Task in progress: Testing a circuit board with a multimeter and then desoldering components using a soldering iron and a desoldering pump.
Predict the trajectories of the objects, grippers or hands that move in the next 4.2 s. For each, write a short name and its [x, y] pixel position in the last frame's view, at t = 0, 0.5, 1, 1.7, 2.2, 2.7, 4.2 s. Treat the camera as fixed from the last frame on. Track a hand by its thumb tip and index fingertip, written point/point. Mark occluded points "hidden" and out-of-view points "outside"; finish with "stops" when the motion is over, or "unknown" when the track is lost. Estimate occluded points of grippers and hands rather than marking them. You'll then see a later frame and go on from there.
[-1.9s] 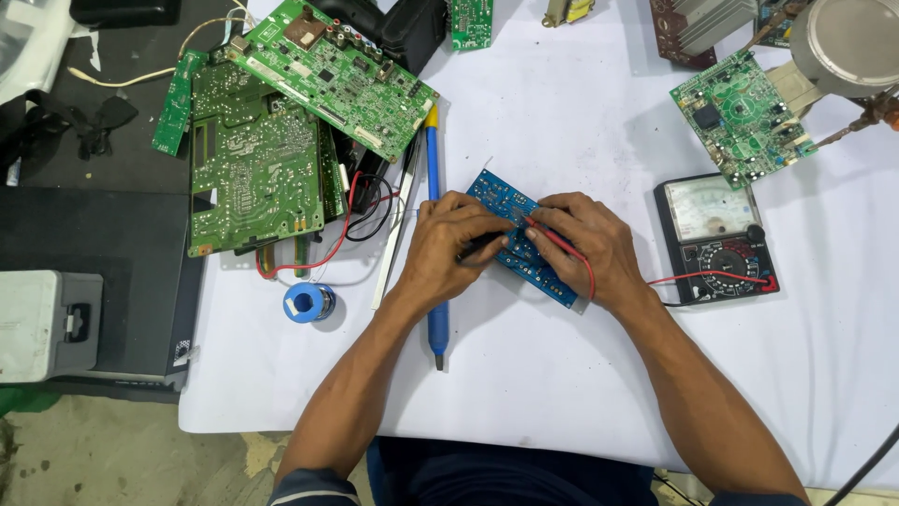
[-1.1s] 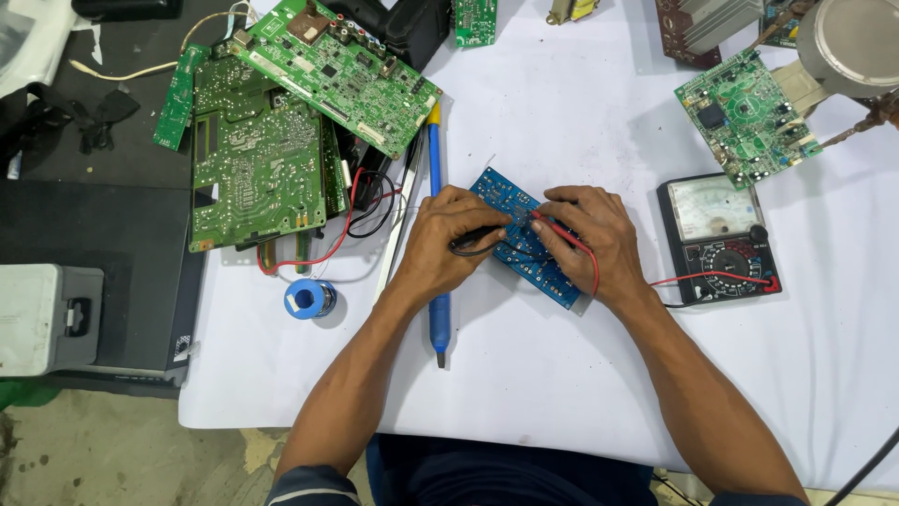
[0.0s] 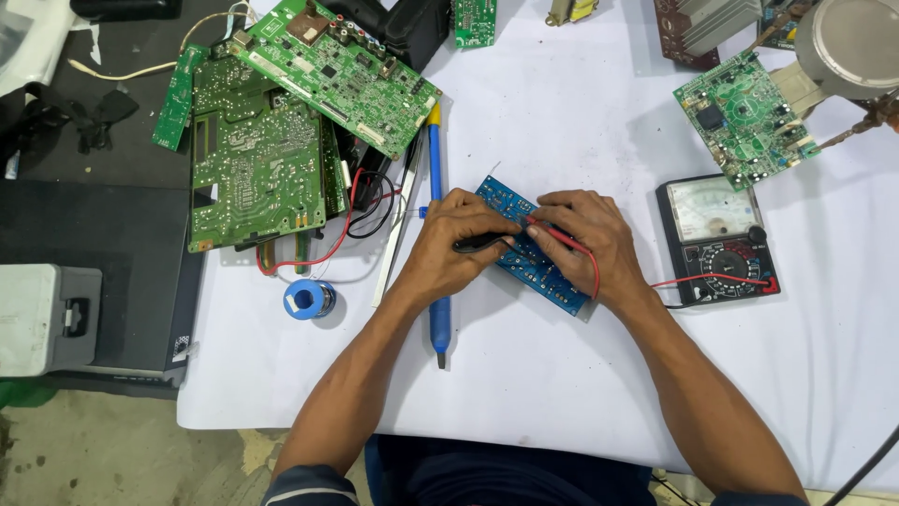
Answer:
left hand: [512, 245]/[520, 231] [510, 238]/[516, 226] [506, 238]/[516, 227] [505, 234]/[512, 222] [503, 227]/[507, 214] stops

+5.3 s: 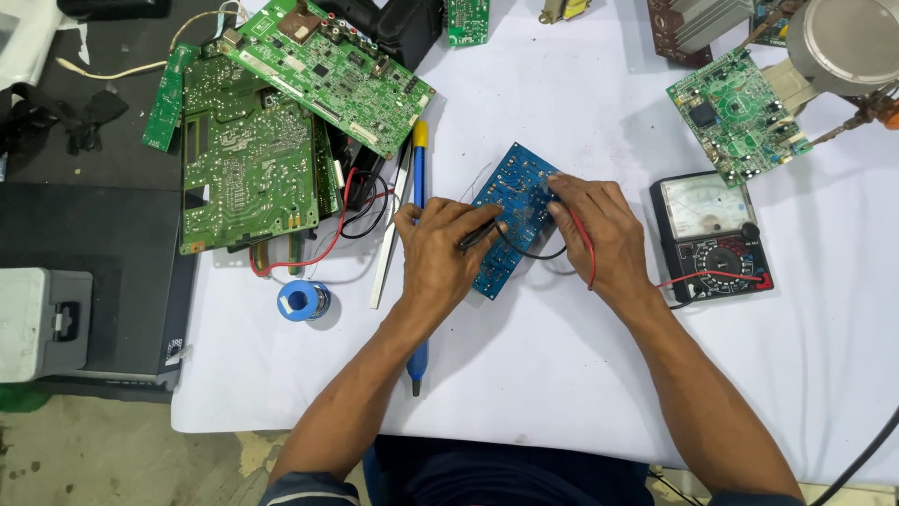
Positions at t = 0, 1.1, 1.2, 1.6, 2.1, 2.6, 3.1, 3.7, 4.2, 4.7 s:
red multimeter probe: [576, 221] [561, 235] [562, 239] [568, 237] [570, 235] [575, 240] [574, 235] [570, 238] [561, 237] [563, 241]
blue desoldering pump with yellow cap: [419, 257] [406, 219] stops
left hand: [502, 229]/[502, 211] [503, 230]/[505, 210] [502, 238]/[504, 224] [504, 242]/[508, 228] [503, 240]/[508, 226] [504, 245]/[510, 233] [510, 250]/[516, 238] [499, 237]/[506, 227] stops
right hand: [549, 198]/[547, 186] [534, 233]/[536, 221] [528, 239]/[528, 229] [531, 234]/[532, 228] [535, 233]/[534, 227] [536, 239]/[537, 235] [537, 235]/[536, 229] [534, 241]/[533, 231] stops

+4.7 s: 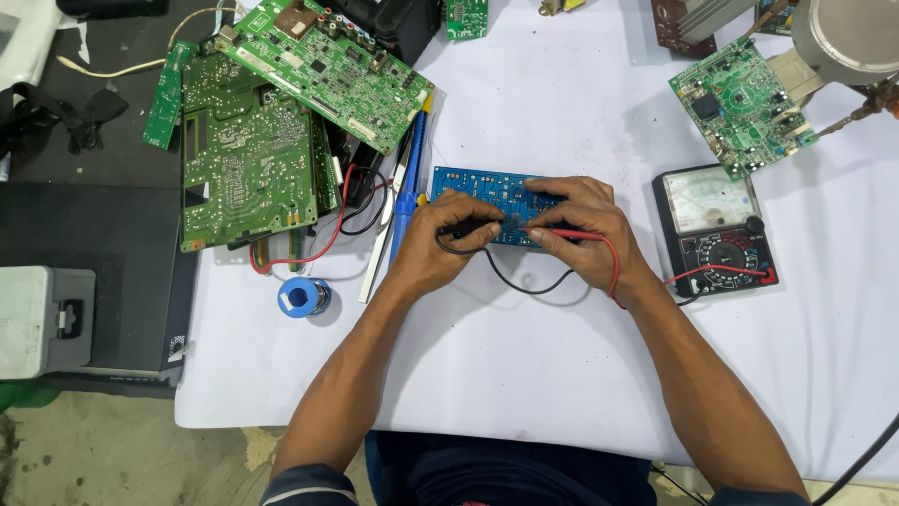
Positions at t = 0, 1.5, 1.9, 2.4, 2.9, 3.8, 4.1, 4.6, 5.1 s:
left hand: [499, 228]/[502, 216] [503, 238]/[508, 228] [502, 236]/[507, 224] [505, 236]/[510, 225] [505, 232]/[510, 220] [505, 232]/[511, 220] [509, 232]/[514, 220] [510, 234]/[516, 225] [510, 239]/[517, 230]

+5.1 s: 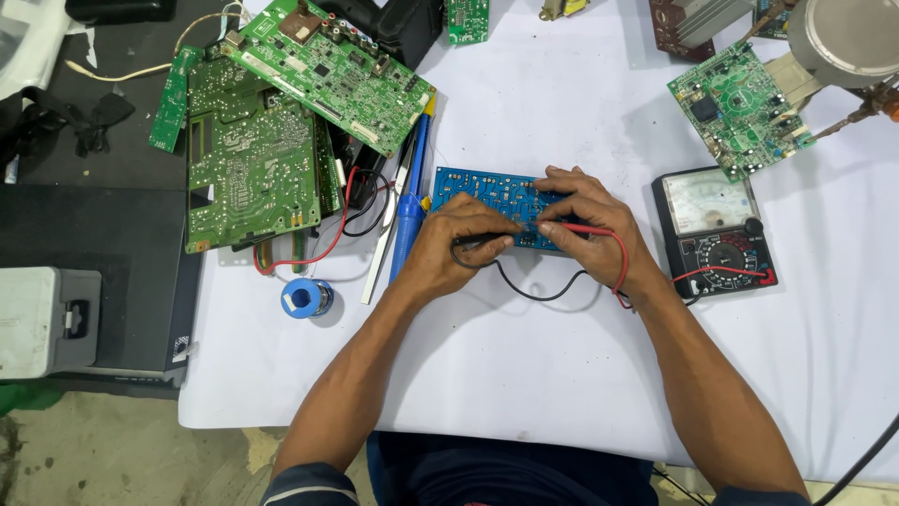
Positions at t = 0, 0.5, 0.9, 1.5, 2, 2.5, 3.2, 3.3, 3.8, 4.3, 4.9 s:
red multimeter probe: [576, 226] [576, 227] [578, 229] [568, 236] [567, 230] [573, 231] [579, 237] [579, 226] [558, 239] [562, 236] [560, 232]
black multimeter probe: [480, 238] [479, 235] [477, 236] [473, 231] [472, 231] [475, 231] [476, 229] [477, 231] [471, 223] stops
left hand: [511, 241]/[518, 232] [511, 241]/[516, 231] [506, 241]/[513, 231] [503, 233]/[510, 223] [502, 231]/[507, 222] [505, 230]/[514, 222] [506, 232]/[513, 222] [509, 233]/[516, 221] [503, 222]/[507, 207] [501, 228]/[506, 217] [493, 219]/[498, 207]
right hand: [540, 228]/[539, 222] [539, 232]/[537, 223] [539, 233]/[537, 226] [532, 238]/[530, 230] [533, 230]/[531, 220] [537, 235]/[537, 229] [541, 239]/[540, 236] [545, 224]/[543, 216] [523, 239]/[522, 230] [527, 234]/[527, 228] [527, 228]/[527, 217]

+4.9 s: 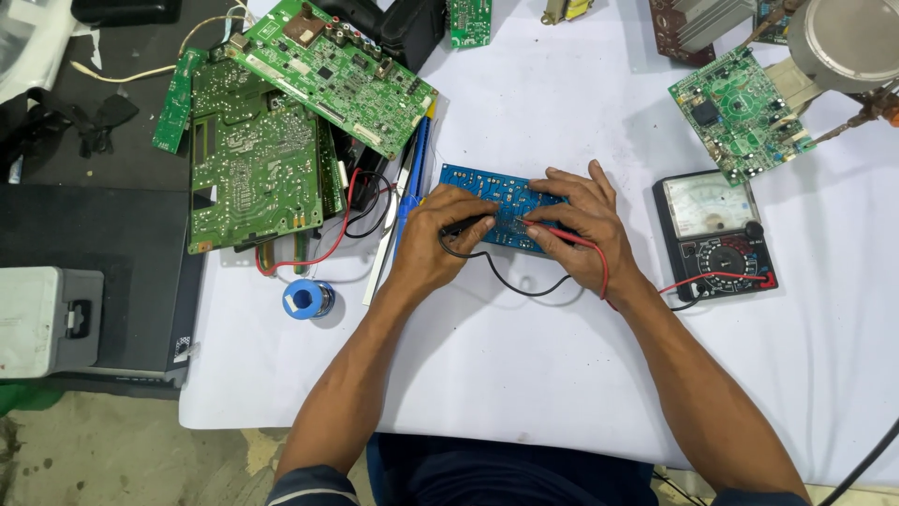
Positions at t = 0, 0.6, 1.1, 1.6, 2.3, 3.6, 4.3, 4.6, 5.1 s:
left hand: [493, 220]/[499, 209] [498, 231]/[500, 220] [495, 227]/[498, 215] [497, 227]/[498, 215] [491, 229]/[494, 219] [491, 235]/[494, 224] [489, 225]/[494, 214] [497, 236]/[500, 225] [501, 239]/[503, 228]

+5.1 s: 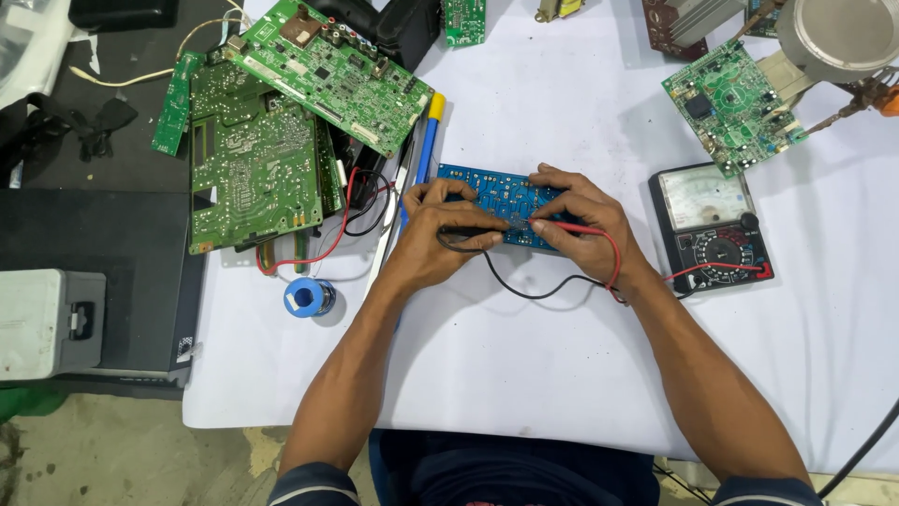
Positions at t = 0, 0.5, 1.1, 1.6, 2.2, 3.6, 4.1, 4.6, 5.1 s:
red multimeter probe: [569, 226] [574, 225] [573, 225] [573, 227] [576, 230] [594, 218] stops
black multimeter probe: [469, 231] [472, 231] [474, 233] [475, 235] [474, 235] [490, 237] [494, 233] [496, 235] [501, 245]
left hand: [500, 236]/[501, 225] [504, 234]/[505, 223] [509, 239]/[511, 229] [510, 239]/[511, 228] [508, 242]/[510, 230] [521, 238]/[524, 223] [523, 233]/[528, 218] [525, 232]/[530, 218] [533, 241]/[540, 228]
right hand: [531, 226]/[533, 218] [535, 230]/[535, 223] [536, 225]/[535, 223] [536, 230]/[535, 224] [538, 239]/[535, 234] [552, 224]/[552, 218] stops

